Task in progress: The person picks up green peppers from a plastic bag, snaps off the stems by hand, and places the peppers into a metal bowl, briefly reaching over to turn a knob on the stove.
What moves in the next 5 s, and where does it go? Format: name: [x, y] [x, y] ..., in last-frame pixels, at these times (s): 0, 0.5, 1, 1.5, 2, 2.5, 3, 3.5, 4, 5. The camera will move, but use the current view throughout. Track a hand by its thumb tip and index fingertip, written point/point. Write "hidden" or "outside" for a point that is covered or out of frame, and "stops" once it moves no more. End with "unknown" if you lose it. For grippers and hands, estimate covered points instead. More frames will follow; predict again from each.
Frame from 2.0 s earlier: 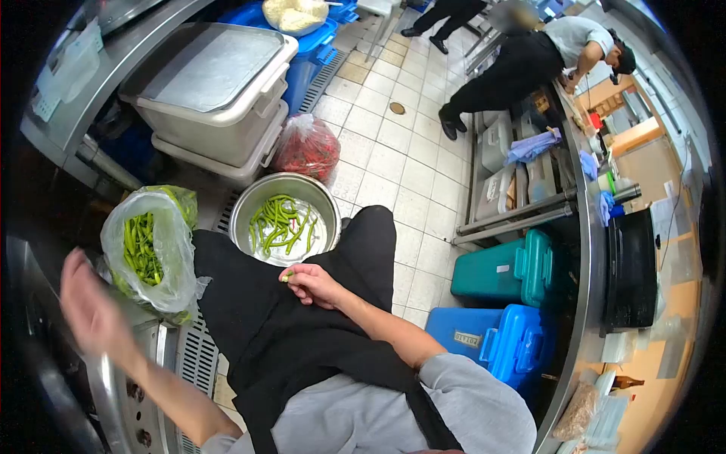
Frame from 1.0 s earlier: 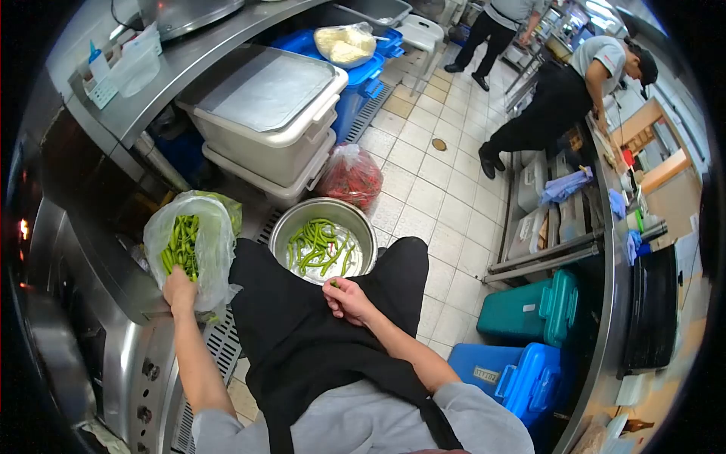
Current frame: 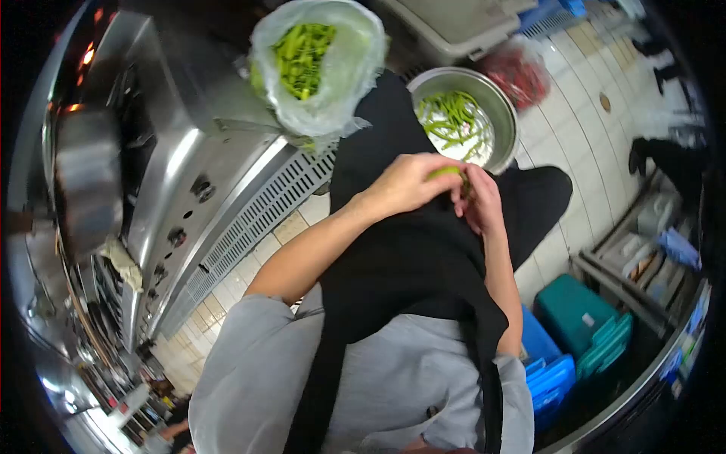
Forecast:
bunch of pepper stems: [465, 185] [468, 172] [475, 177] [470, 170] [474, 168] [462, 178] [469, 179] [464, 172] [466, 170] [456, 178]
green pepper: [445, 173] [430, 184] [426, 186] hidden hidden hidden hidden hidden hidden hidden
green pepper: hidden hidden hidden hidden [299, 50] [447, 172] [464, 137] hidden hidden hidden
left hand: [452, 178]/[456, 166] [456, 156]/[452, 165] [463, 160]/[458, 172] [311, 65]/[305, 55] [315, 56]/[311, 43] [445, 177]/[447, 166] [464, 139]/[463, 134] [358, 82]/[335, 73] [335, 82]/[329, 75] [425, 180]/[421, 166]
right hand: [471, 167]/[456, 169] [464, 172]/[453, 170] [468, 181]/[458, 179] [467, 172]/[457, 172] [467, 169]/[457, 171] [455, 180]/[444, 181] [464, 180]/[453, 182] [460, 172]/[450, 174] stops

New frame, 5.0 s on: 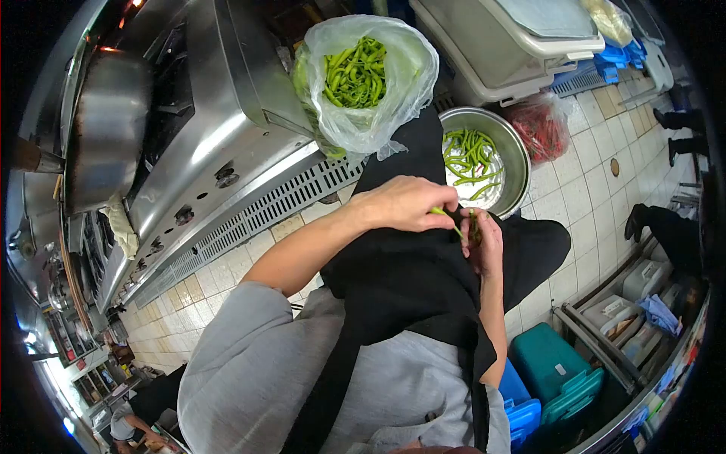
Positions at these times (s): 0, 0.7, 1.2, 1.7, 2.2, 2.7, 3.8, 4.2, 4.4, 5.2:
bunch of pepper stems: [473, 220] [478, 227] [481, 231] [494, 228] [491, 217] [481, 207] [478, 206] [478, 206] [477, 206] [481, 215]
green pepper: [438, 211] [462, 212] [448, 200] [481, 214] hidden hidden hidden hidden hidden hidden
left hand: [449, 218]/[447, 205] [473, 229]/[475, 217] [462, 236]/[475, 231] [480, 207]/[487, 203] [350, 205]/[361, 202] [207, 189]/[225, 188] [228, 169]/[236, 172] [235, 172]/[239, 174] [236, 172]/[239, 176] [247, 173]/[260, 178]
right hand: [480, 213]/[465, 213] [477, 226]/[473, 229] [470, 233]/[462, 236] [482, 225]/[474, 227] [484, 215]/[475, 220] [475, 208]/[469, 212] stops

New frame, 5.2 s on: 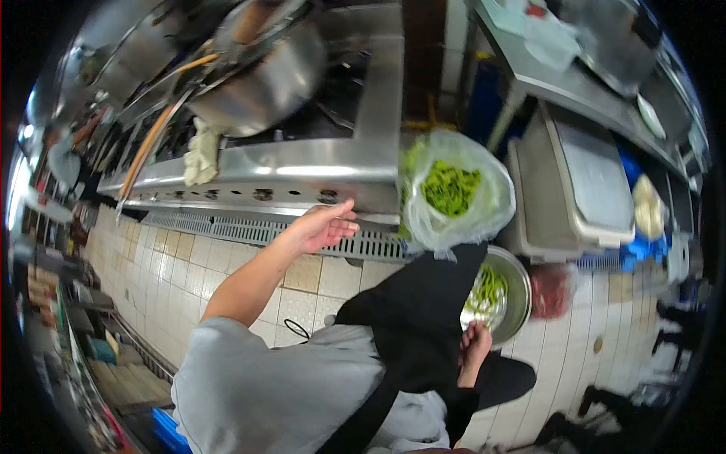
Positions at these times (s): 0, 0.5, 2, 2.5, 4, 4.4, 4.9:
left hand: [353, 207]/[355, 216] [464, 195]/[463, 188] [488, 309]/[491, 303] [476, 323]/[482, 316] [505, 243]/[504, 242] [461, 206]/[457, 202] [456, 191]/[457, 189]

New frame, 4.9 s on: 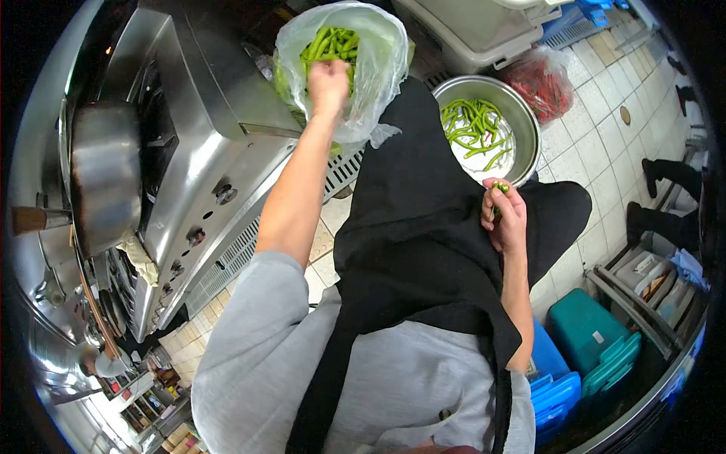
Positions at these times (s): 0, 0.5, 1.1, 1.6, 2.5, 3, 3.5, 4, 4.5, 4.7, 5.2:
bunch of pepper stems: [500, 187] [488, 190] [486, 199] [483, 195] [486, 191] [483, 190] [485, 192] [484, 188] [483, 197] [496, 196] [495, 193]
green pepper: hidden [464, 183] [476, 194] hidden hidden hidden hidden hidden hidden hidden hidden
green pepper: hidden hidden hidden hidden hidden hidden hidden [456, 202] [469, 195] [479, 191] hidden
left hand: [339, 66]/[340, 64] [457, 186]/[463, 173] [471, 197]/[476, 187] [436, 89]/[438, 77] [339, 50]/[329, 53] [350, 83]/[340, 82] [355, 75]/[350, 72] [445, 203]/[448, 192] [461, 196]/[465, 187] [472, 194]/[478, 188] [405, 71]/[404, 57]
right hand: [495, 188]/[486, 183] [484, 189]/[472, 187] [477, 202]/[469, 200] [478, 199]/[468, 196] [480, 195]/[470, 193] [478, 193]/[469, 189] [481, 195]/[472, 188] [481, 194]/[471, 186] [476, 203]/[467, 202] [486, 201]/[476, 200] [492, 195]/[481, 194]

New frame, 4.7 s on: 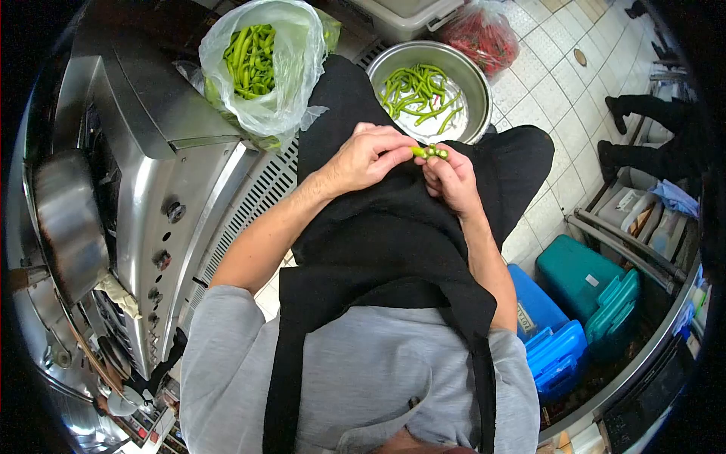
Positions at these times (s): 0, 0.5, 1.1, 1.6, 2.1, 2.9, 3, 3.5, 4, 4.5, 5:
large curved green pepper: hidden hidden hidden [298, 69] [411, 110] [393, 123] [395, 123] [434, 96] hidden hidden hidden
green pepper: hidden hidden hidden hidden hidden hidden hidden hidden hidden [233, 71] [398, 144]
left hand: [408, 155]/[414, 149] [307, 48]/[304, 35] [259, 69]/[255, 66] [302, 114]/[284, 103] [417, 161]/[415, 141] [402, 130]/[409, 132] [404, 131]/[413, 136] [427, 92]/[434, 110] [247, 81]/[248, 79] [247, 74]/[239, 72] [409, 143]/[405, 128]
right hand: [426, 160]/[416, 161] [431, 152]/[420, 154] [419, 156]/[420, 154] [417, 152]/[411, 154] [430, 151]/[424, 146] [414, 164]/[414, 158] [417, 166]/[417, 161] [425, 158]/[421, 158] [424, 144]/[416, 146] [426, 146]/[422, 146] [416, 157]/[407, 161]

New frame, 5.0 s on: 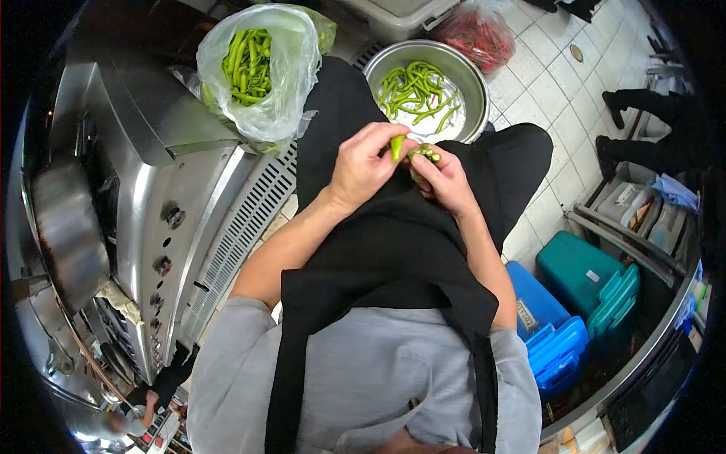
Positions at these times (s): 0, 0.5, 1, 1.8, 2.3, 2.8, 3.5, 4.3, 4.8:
long green pepper: hidden hidden hidden hidden hidden [218, 83] [384, 149] hidden hidden
left hand: [408, 143]/[404, 129] [417, 139]/[410, 131] [367, 81]/[341, 58] [265, 108]/[268, 103] [280, 74]/[273, 78] [219, 93]/[230, 85] [366, 157]/[373, 144] [320, 44]/[322, 29] [260, 34]/[255, 37]
right hand: [415, 158]/[406, 162] [415, 162]/[411, 158] [419, 164]/[415, 161] [243, 87]/[242, 60] [339, 98]/[329, 92] [333, 103]/[324, 92] [395, 158]/[389, 147] [429, 153]/[414, 152] [421, 154]/[411, 152]

